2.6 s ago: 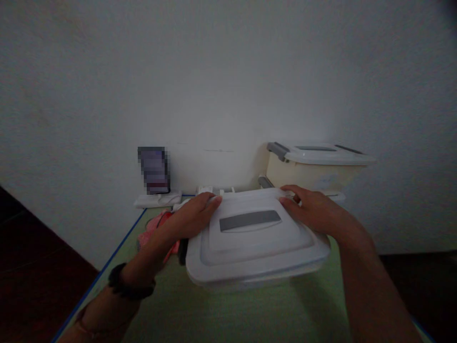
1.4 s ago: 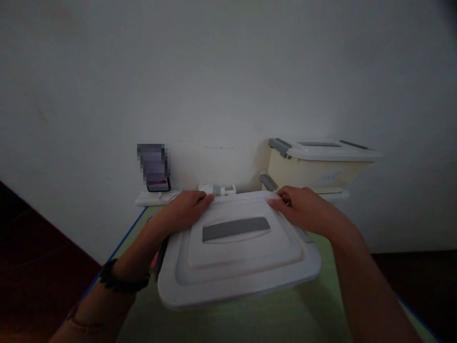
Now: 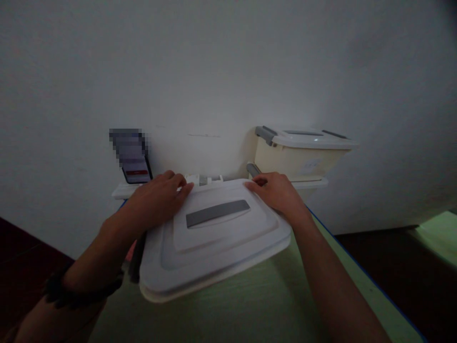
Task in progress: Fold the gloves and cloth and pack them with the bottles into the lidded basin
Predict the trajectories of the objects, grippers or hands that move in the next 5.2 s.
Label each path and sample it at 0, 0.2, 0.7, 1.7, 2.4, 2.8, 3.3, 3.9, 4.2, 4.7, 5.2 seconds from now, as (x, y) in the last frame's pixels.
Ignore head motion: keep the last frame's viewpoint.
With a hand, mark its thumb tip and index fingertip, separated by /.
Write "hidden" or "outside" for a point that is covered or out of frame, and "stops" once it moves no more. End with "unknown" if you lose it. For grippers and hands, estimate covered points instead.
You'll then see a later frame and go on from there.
white lid with grey handle: (216, 226) (227, 213) (220, 218) (217, 219) (219, 218) (221, 218) (216, 218) (216, 219) (220, 220) (222, 226) (224, 227)
cream plastic storage bin: (220, 273) (220, 273) (220, 273) (220, 273) (220, 273) (220, 273) (220, 273) (214, 266) (217, 267) (223, 274) (224, 277)
left hand: (193, 186)/(187, 189) (210, 238)/(209, 218) (194, 270)/(206, 259) (205, 194)/(204, 183) (175, 193)/(182, 197) (172, 194)/(181, 197) (210, 236)/(205, 195) (167, 200)/(175, 194) (161, 204)/(175, 200) (144, 228)/(172, 207) (150, 221)/(167, 199)
right hand: (248, 183)/(249, 185) (253, 180)/(254, 182) (251, 187)/(249, 190) (228, 196)/(231, 183) (232, 199)/(231, 186) (252, 192)/(242, 192) (257, 195)/(249, 196) (261, 202)/(251, 186) (262, 201)/(248, 187) stops

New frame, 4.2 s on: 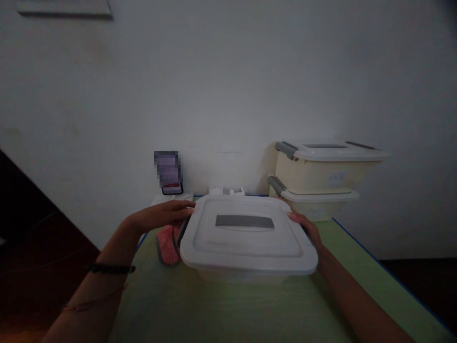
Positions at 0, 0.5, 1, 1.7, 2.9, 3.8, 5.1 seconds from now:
white lid with grey handle: (246, 230) (251, 235) (253, 236) (254, 237) (254, 237) (244, 237) (242, 241)
cream plastic storage bin: (246, 276) (250, 285) (252, 287) (254, 288) (253, 289) (247, 288) (248, 286)
left hand: (196, 211)/(205, 209) (185, 232)/(203, 216) (189, 226)/(199, 208) (191, 227)/(204, 208) (195, 225)/(209, 208) (217, 215)/(217, 189) (249, 232)/(252, 210)
right hand: (288, 212)/(271, 199) (289, 212)/(269, 202) (288, 212)/(271, 201) (288, 212)/(275, 198) (289, 210)/(277, 201) (286, 211)/(276, 207) (292, 214)/(287, 222)

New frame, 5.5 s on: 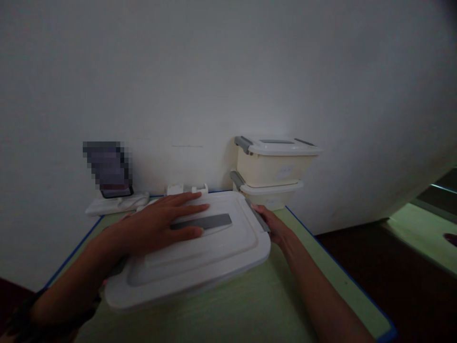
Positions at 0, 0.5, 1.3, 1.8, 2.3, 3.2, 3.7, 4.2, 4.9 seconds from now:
white lid with grey handle: (201, 241) (200, 241) (198, 239) (201, 240) (238, 240) (262, 236) (262, 236) (262, 236) (257, 244)
cream plastic storage bin: (202, 289) (202, 289) (200, 287) (205, 290) (245, 285) (267, 281) (267, 281) (267, 281) (268, 293)
cream lidded bin with label: (274, 162) (274, 162) (274, 162) (274, 162) (274, 162) (277, 160) (281, 146) (268, 150) (269, 160)
left hand: (200, 231)/(208, 210) (201, 233)/(208, 210) (181, 210)/(190, 198) (126, 254)/(171, 212) (179, 245)/(200, 202) (250, 164)/(239, 163) (248, 151)/(240, 149) unknown
right hand: (248, 207)/(244, 215) (246, 207)/(245, 215) (247, 201)/(240, 216) (246, 214)/(243, 230) unknown

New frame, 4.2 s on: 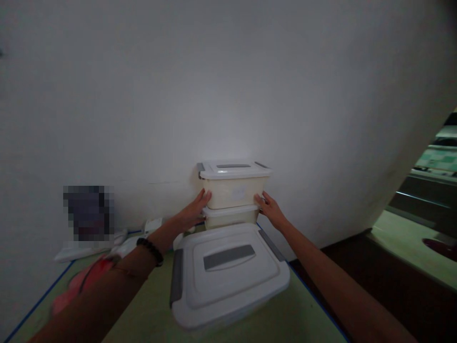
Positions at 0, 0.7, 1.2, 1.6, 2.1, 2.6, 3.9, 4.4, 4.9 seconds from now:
white lid with grey handle: (230, 268) (227, 276) (253, 284) (258, 289) (258, 289) (258, 289) (258, 289) (258, 309) (243, 256)
cream plastic storage bin: (235, 315) (233, 330) (262, 340) hidden hidden hidden (249, 342) (255, 342) (239, 274)
cream lidded bin with label: (234, 185) (234, 194) (234, 194) (234, 194) (233, 194) (229, 193) (251, 177) (257, 185) (244, 166)
cream lidded bin with label: (231, 216) (231, 216) (231, 216) (231, 216) (230, 226) (227, 226) (245, 266) (249, 270) (241, 223)
right hand: (255, 195)/(252, 191) (259, 236)/(250, 247) (271, 236)/(265, 231) (254, 208)/(265, 202) (249, 211)/(254, 202) (247, 208)/(246, 207) (294, 204)/(287, 217) (338, 220)/(301, 203) (295, 197)/(273, 190)

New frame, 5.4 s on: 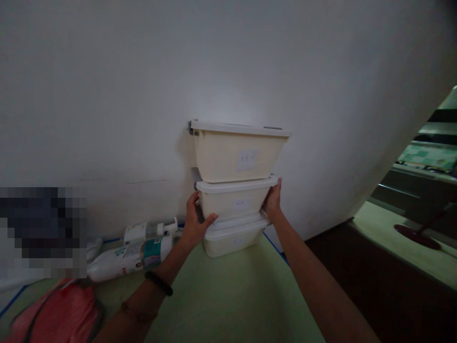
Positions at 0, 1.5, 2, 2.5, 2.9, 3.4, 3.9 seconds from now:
cream lidded bin with label: (239, 152) (241, 157) (242, 157) (241, 157) (243, 158) (245, 158) (247, 158)
left hand: (216, 214)/(198, 192) (200, 203)/(188, 184) (219, 186)/(198, 167) (224, 231)/(210, 188) (222, 228)/(212, 196) (222, 229)/(213, 199) (224, 184)/(213, 159)
right hand: (280, 179)/(260, 174) (273, 193)/(271, 189) (272, 181)/(270, 174) (253, 218)/(256, 203) (262, 206)/(260, 200) (260, 208)/(260, 201) (272, 168)/(269, 164)

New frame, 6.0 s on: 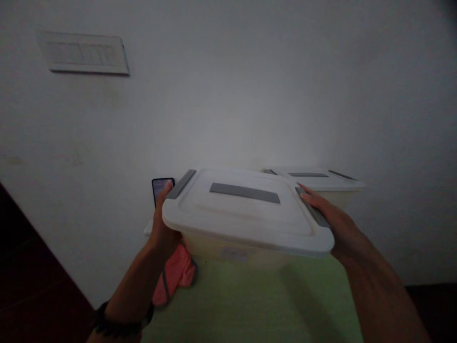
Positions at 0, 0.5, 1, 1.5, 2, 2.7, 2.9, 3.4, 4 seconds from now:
cream lidded bin with label: (244, 215) (246, 256) (246, 274) stops
left hand: (175, 180)/(197, 179) (201, 227)/(202, 204) (216, 243)/(209, 226) (224, 265)/(229, 246) (208, 248)/(215, 230) (201, 255)/(204, 231) (201, 254)/(204, 230) (201, 252)/(204, 232) (198, 257)/(203, 230)
right hand: (303, 191)/(289, 184) (297, 223)/(281, 215) (286, 247)/(275, 234) (265, 263)/(260, 251) (250, 264)/(257, 254) (245, 264)/(257, 256) stops

